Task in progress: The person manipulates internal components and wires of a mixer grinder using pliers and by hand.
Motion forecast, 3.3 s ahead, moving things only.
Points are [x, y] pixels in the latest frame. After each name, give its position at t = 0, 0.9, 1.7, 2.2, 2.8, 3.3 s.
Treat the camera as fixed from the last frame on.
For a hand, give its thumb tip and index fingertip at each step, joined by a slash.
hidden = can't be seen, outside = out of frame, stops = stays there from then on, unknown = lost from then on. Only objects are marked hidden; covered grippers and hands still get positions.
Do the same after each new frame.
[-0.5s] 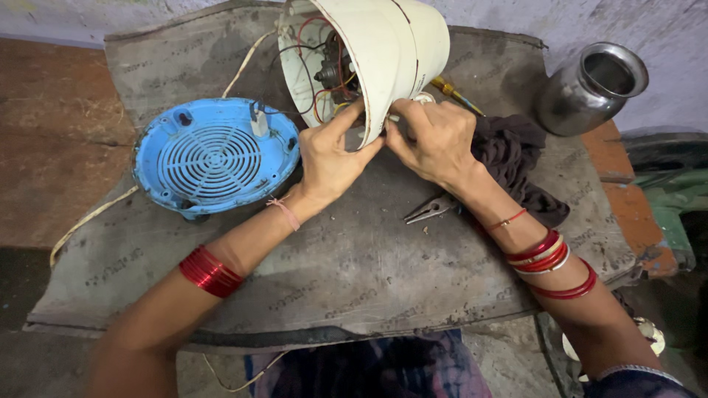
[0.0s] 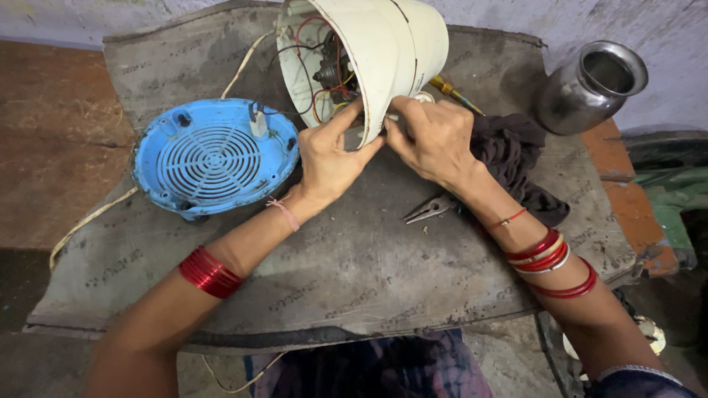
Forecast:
right hand: [387, 122]/[395, 107] [390, 122]/[395, 105] [390, 115]/[395, 121] [391, 117]/[393, 113] [389, 127]/[396, 110] [395, 119]/[392, 120]

